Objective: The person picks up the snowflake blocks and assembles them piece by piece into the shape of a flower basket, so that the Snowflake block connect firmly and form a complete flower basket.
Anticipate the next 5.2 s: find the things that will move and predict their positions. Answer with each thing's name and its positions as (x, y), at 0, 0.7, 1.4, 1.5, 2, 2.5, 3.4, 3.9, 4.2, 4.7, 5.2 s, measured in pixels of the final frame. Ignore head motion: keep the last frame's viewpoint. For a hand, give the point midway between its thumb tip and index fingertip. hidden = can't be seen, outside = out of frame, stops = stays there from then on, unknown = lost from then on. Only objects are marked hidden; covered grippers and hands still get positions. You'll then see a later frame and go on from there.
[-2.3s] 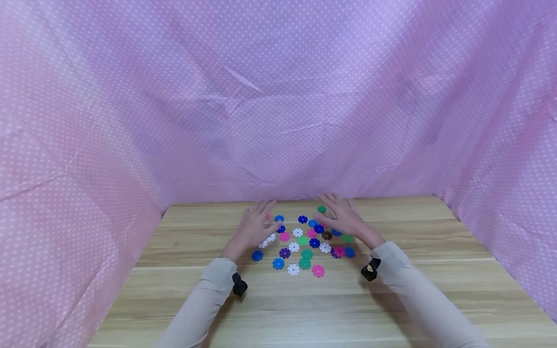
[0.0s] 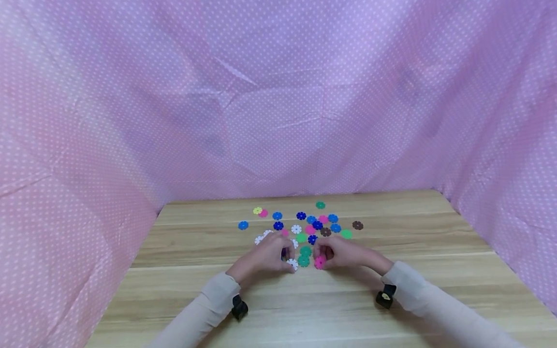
white snowflake block: (292, 264) (294, 232) (295, 214) (296, 214) (297, 213) (298, 216) (297, 221) (292, 215) stops
pink snowflake block: (320, 262) (311, 229) (305, 210) (306, 210) (305, 209) (305, 213) (302, 211) (295, 207) (290, 203) (286, 203) (287, 207)
green snowflake block: (304, 261) (304, 261) (304, 261) (304, 261) (304, 261) (304, 261) (304, 261) (304, 261) (304, 261) (304, 262) (308, 241)
left hand: (292, 269) (292, 231) (291, 211) (291, 211) (292, 212) (294, 214) (300, 216) (292, 212) (286, 211) stops
right hand: (317, 267) (313, 231) (305, 211) (306, 210) (305, 209) (306, 212) (303, 210) (306, 217) (304, 247) (300, 264) (308, 241)

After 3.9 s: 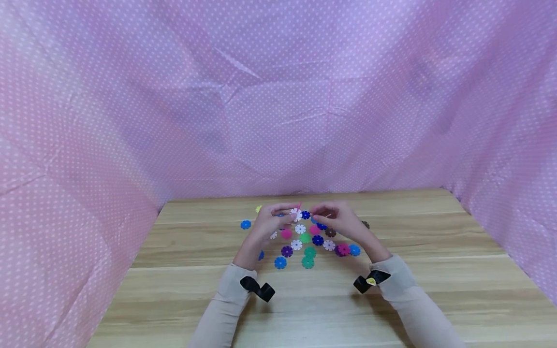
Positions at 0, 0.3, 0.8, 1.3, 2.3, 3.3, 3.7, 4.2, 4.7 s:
white snowflake block: (296, 215) (293, 212) (290, 212) (292, 216) (299, 219) (301, 221) (304, 223) (302, 230) (292, 220)
pink snowflake block: (298, 207) (294, 202) (289, 203) (291, 207) (299, 209) (301, 212) (302, 216) (297, 221) (282, 215)
green snowflake block: (308, 262) (308, 262) (307, 263) (312, 241) (307, 214) (308, 214) (310, 218) (304, 223) (287, 213)
left hand: (295, 211) (290, 210) (288, 211) (289, 213) (294, 218) (297, 219) (301, 218) (305, 228) (294, 218)
right hand: (310, 217) (308, 248) (304, 266) (312, 242) (308, 213) (306, 215) (307, 218) (300, 221) (308, 226)

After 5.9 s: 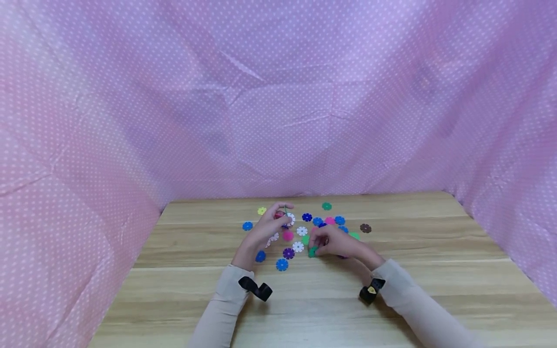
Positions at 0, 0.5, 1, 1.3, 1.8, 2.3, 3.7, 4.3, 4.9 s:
white snowflake block: (290, 219) (294, 222) (300, 224) (302, 226) (304, 229) (304, 230) (292, 218) stops
pink snowflake block: (279, 215) (283, 217) (289, 219) (291, 221) (293, 224) (293, 226) hidden hidden hidden
green snowflake block: (284, 212) (289, 214) (296, 216) (298, 217) (299, 219) (298, 221) (283, 212) stops
green snowflake block: (312, 251) (310, 214) (307, 216) (307, 217) (305, 219) (304, 221) (288, 211) stops
pink snowflake block: (346, 252) (346, 252) (346, 252) (346, 252) (346, 252) (346, 252) (345, 250) (339, 243) (306, 215)
left hand: (290, 214) (295, 217) (301, 220) (303, 221) (304, 223) (305, 224) (289, 212) (286, 215) (290, 217)
right hand: (312, 253) (311, 213) (308, 214) (307, 215) (306, 218) (305, 221) (343, 252) (338, 242) (307, 214)

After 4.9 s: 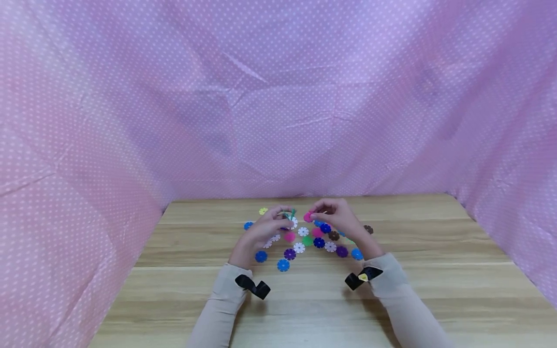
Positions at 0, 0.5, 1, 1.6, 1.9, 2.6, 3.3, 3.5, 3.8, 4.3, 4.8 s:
white snowflake block: (292, 223) (295, 224) (298, 227) (302, 226) (303, 226) (299, 222) (294, 220) (294, 220) (293, 220) (294, 222) (298, 223)
pink snowflake block: (309, 217) (304, 217) (305, 220) (308, 220) (309, 219) (301, 214) (297, 212) (297, 212) (296, 212) (297, 213) (301, 215)
purple snowflake block: (342, 251) (342, 251) (342, 251) (342, 251) (342, 251) (342, 251) (345, 253) (344, 252) (344, 251) (339, 249) (321, 221)
left hand: (292, 218) (294, 218) (297, 221) (302, 221) (303, 220) (296, 218) (295, 215) (294, 216) (294, 216) (295, 217) (299, 219)
right hand: (309, 216) (304, 217) (304, 219) (305, 219) (306, 218) (312, 215) (344, 252) (344, 255) (343, 255) (338, 249) (320, 221)

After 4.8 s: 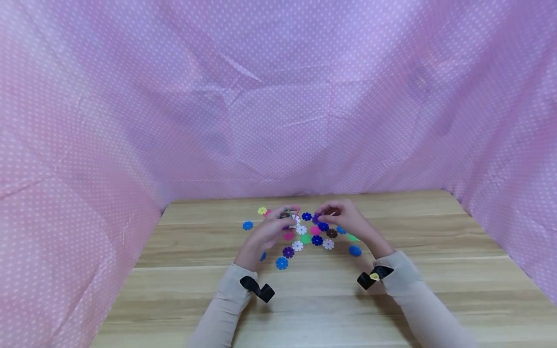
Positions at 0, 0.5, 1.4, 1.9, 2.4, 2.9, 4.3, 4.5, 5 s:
pink snowflake block: hidden hidden hidden (292, 230) (285, 225) (282, 222) (285, 227) stops
green snowflake block: (289, 214) (290, 215) (291, 216) (289, 216) (279, 210) (277, 208) (280, 211) stops
pink snowflake block: (297, 212) (298, 211) (301, 211) (296, 210) (284, 205) (283, 203) (286, 207) stops
purple snowflake block: (317, 217) (304, 216) (306, 215) (302, 212) (291, 206) (289, 202) (293, 207) stops
blue snowflake block: (355, 251) (355, 251) (355, 251) (355, 251) (355, 251) (357, 251) (334, 239) (320, 224) (307, 215)
left hand: (296, 217) (297, 216) (302, 217) (299, 216) (288, 209) (286, 206) (291, 211) stops
right hand: (317, 218) (302, 216) (304, 214) (305, 207) (324, 222) (356, 247) (332, 239) (320, 225) (306, 214)

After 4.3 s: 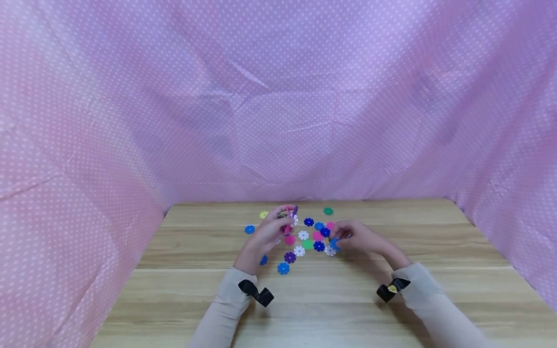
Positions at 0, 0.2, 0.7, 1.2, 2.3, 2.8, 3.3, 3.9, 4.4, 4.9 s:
green snowflake block: (283, 215) (283, 215) (284, 215) (286, 216) (292, 217) (292, 223) (291, 231) (283, 225) stops
blue snowflake block: (335, 244) (322, 228) (309, 219) (307, 218) (310, 217) (307, 214) (304, 214) (295, 209) stops
left hand: (293, 215) (294, 215) (295, 216) (295, 217) (302, 217) (305, 219) (300, 215) (292, 210) stops
right hand: (334, 244) (322, 230) (308, 218) (306, 217) (307, 217) (308, 214) (306, 214) (322, 230) (328, 251) (329, 253)

